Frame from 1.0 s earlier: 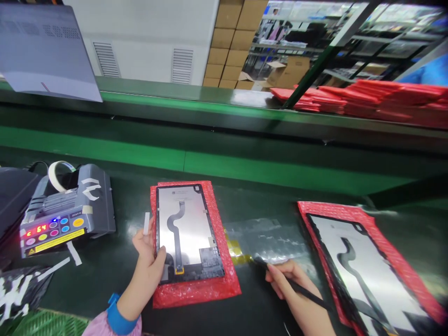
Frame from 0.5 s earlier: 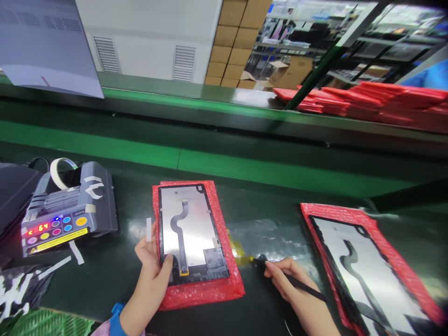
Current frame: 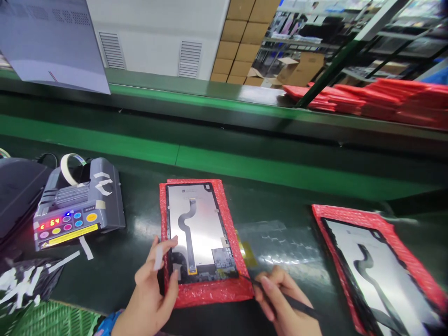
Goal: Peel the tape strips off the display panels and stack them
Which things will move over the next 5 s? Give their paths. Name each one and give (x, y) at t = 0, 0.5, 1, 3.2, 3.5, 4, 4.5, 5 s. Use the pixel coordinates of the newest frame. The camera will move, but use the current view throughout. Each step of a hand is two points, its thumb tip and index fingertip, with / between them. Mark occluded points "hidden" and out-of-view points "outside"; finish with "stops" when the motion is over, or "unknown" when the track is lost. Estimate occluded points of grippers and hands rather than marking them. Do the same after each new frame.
black tweezers: (283, 298) (244, 289) (233, 291) (218, 226) (204, 220) (197, 215) (266, 222) outside
white tape strip: (159, 257) (172, 279) (170, 279) (186, 224) (181, 222) stops
white tape strip: (86, 248) (86, 248) (86, 248) (86, 248) (86, 248) (86, 248) (83, 249) (125, 247)
yellow tape piece: (234, 273) (192, 269) stops
left hand: (169, 272)/(170, 251) (175, 284)/(185, 273) (172, 284)/(182, 276) unknown
right hand: (261, 274)/(266, 296) (221, 270)/(227, 291) (208, 269)/(214, 287) (186, 230)/(212, 231) (181, 224)/(197, 224) (176, 219)/(191, 215) (243, 210)/(257, 218) (362, 333)/outside

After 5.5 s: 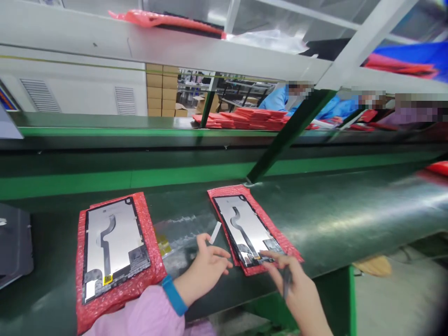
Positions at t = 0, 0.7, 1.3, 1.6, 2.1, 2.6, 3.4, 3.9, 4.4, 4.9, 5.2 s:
black tweezers: (286, 280) (289, 235) (231, 225) (156, 243) (156, 258) (196, 250) (192, 244) (189, 246) (190, 247) (194, 245) (156, 270)
display panel with flex cable: (246, 230) (245, 228) (166, 226) (69, 241) (109, 241) (117, 249) (120, 242) stops
red bubble wrap sleeve: (250, 229) (248, 228) (197, 231) (123, 232) (125, 249) stops
white tape strip: (215, 232) (218, 215) (111, 220) outside (45, 248) (75, 258) (85, 245) (90, 241) (88, 241) (85, 244) (87, 278)
yellow tape piece: hidden hidden hidden hidden hidden (171, 248) (171, 248) (171, 248) (171, 246) (174, 249) (131, 276)
left hand: (231, 259)/(211, 243) (228, 225)/(223, 221) (131, 231)/(111, 229) (42, 253)/outside (71, 250)/(53, 255) (95, 262)/(66, 276) (106, 257)/(85, 260) (107, 255)/(87, 254) (106, 255)/(87, 254) (103, 258)/(84, 258) (90, 285)/(80, 287)
right hand: (262, 260)/(277, 270) (275, 226)/(286, 231) (209, 218)/(225, 219) (137, 243)/(156, 237) (149, 259)/(154, 255) (184, 240)/(186, 243) (177, 236)/(185, 249) (173, 239)/(184, 251) (176, 240)/(183, 250) (178, 238)/(187, 252) (139, 261)/(150, 277)

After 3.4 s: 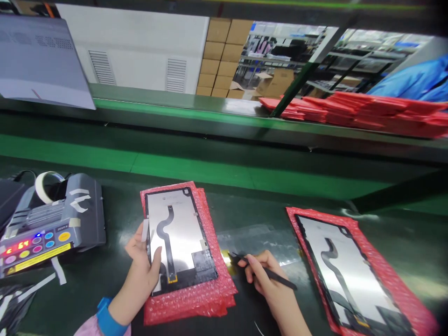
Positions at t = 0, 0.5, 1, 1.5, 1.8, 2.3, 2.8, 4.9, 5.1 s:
black tweezers: (265, 271) (260, 271) (260, 271) (275, 277) (231, 298) (213, 291) (212, 291) (187, 228) (181, 223)
white tape strip: (145, 231) (149, 227) (148, 228) (145, 230) (151, 272) (144, 256) (146, 255) (166, 237) (161, 233)
yellow tape piece: (227, 257) (227, 257) (227, 256) (237, 265) (192, 284) (175, 278) (173, 278) stops
left hand: (162, 247)/(143, 244) (163, 246)/(145, 238) (163, 246)/(145, 239) (160, 248)/(144, 243) (150, 275)/(146, 280) (159, 272)/(142, 272) (163, 274)/(144, 270) unknown
right hand: (247, 255)/(248, 269) (240, 256)/(247, 270) (242, 257)/(244, 267) (251, 260)/(257, 277) (210, 278)/(216, 296) (194, 276)/(199, 294) (193, 276)/(198, 294) (168, 238)/(186, 235) (163, 232)/(179, 229)

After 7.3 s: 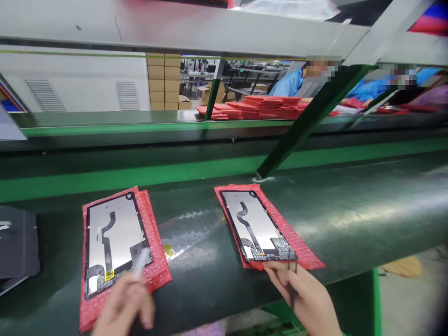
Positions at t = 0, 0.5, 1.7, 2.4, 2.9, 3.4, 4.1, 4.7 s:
black tweezers: (293, 285) (283, 265) (150, 235) (200, 250) (196, 253) (195, 253) (169, 271) (144, 276)
display panel with flex cable: (256, 225) (234, 234) (134, 243) (123, 246) stops
red bubble wrap sleeve: (261, 227) (239, 239) (134, 250) (126, 252) stops
white tape strip: (141, 262) (200, 215) (59, 251) (53, 265) (54, 264) (60, 271) (61, 284) (75, 299)
yellow tape piece: hidden hidden hidden (172, 251) (172, 251) (173, 251) (140, 276) (122, 284)
left hand: (158, 282)/(163, 269) (234, 248)/(209, 224) (80, 264)/(75, 257) (81, 278)/(74, 269) (85, 276)/(75, 271) (90, 290)/(75, 277) (86, 300)/(75, 278) (93, 314)/(90, 287)
right hand: (271, 269)/(281, 289) (260, 254)/(274, 263) (134, 237)/(151, 234) (181, 244)/(189, 252) (178, 248)/(185, 259) (176, 247)/(185, 258) (147, 261)/(157, 280) (120, 268)/(132, 289)

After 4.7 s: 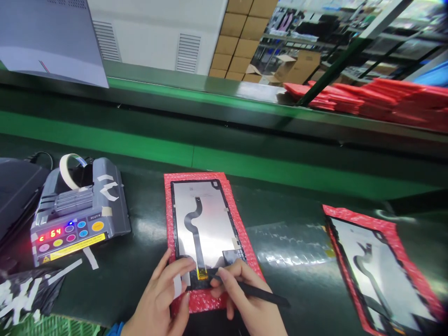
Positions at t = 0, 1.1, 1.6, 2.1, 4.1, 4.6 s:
black tweezers: (251, 290) (266, 284) (237, 250) (213, 221) outside outside
display panel with flex cable: (379, 275) (379, 275) (379, 275) (379, 275) (379, 275) (402, 289)
red bubble wrap sleeve: (383, 271) (383, 271) (383, 271) (383, 271) (383, 271) (410, 289)
white tape strip: (178, 285) (200, 293) (196, 260) (192, 228) (171, 215) (171, 215)
left hand: (179, 294)/(194, 280) (186, 297)/(202, 296) unknown
right hand: (219, 267)/(220, 287) (236, 262)/(239, 280) unknown

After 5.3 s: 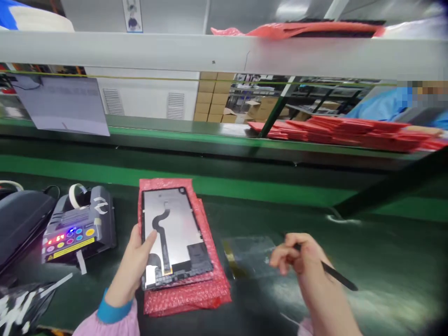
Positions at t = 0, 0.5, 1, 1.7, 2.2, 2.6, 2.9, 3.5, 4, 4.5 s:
black tweezers: (326, 267) (283, 299) (288, 299) (217, 284) (208, 283) (208, 283) (208, 284) (214, 285) (237, 285) (236, 281)
white tape strip: (81, 262) (81, 262) (81, 262) (81, 262) (81, 262) (81, 262) (81, 262) (81, 262) (81, 262) (93, 266)
yellow tape piece: (239, 272) (239, 272) (246, 276) (175, 273) stops
left hand: (158, 230)/(153, 223) (147, 239)/(144, 230) (150, 239)/(146, 228) (166, 281)/(170, 258) (171, 287)/(175, 263) (171, 287)/(175, 266) (171, 288)/(175, 266) (169, 288)/(178, 279) (132, 284)/(140, 265) (100, 281)/(103, 299)
right hand: (298, 239)/(283, 247) (259, 279)/(262, 290) (263, 276)/(265, 297) (194, 267)/(200, 288) (185, 266)/(191, 285) (185, 265)/(190, 286) (185, 268)/(190, 286) (190, 265)/(195, 285) (218, 266)/(218, 276) (223, 266)/(219, 271)

